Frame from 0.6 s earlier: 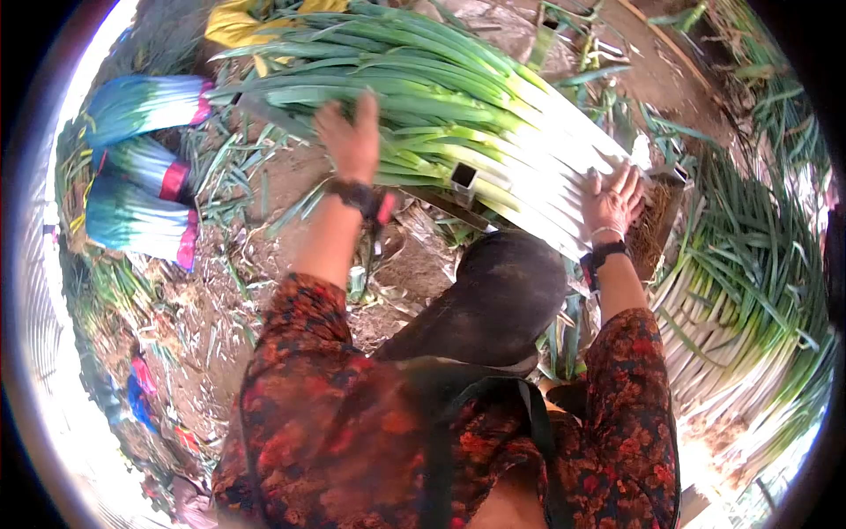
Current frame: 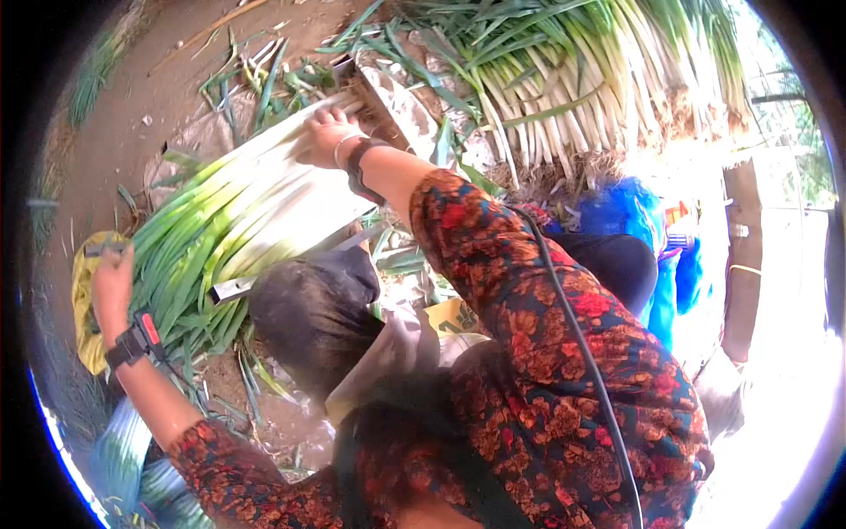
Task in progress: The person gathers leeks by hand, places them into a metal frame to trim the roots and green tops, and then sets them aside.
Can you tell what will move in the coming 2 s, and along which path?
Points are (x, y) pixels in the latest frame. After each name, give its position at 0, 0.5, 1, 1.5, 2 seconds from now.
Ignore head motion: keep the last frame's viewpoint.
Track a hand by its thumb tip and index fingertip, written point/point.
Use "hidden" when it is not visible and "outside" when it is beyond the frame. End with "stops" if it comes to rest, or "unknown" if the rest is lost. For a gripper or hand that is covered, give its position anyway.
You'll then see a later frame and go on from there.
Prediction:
small bunch of leeks: (481, 90) (481, 90) (494, 80) (482, 90) (478, 68)
left hand: (129, 250)/(119, 262) (486, 166)/(479, 151) (487, 147)/(481, 137) (493, 148)/(488, 138) (482, 125)/(475, 115)
right hand: (299, 162)/(309, 123) (488, 152)/(489, 151) (503, 136)/(513, 136) (495, 137)/(504, 140) (498, 135)/(500, 134)

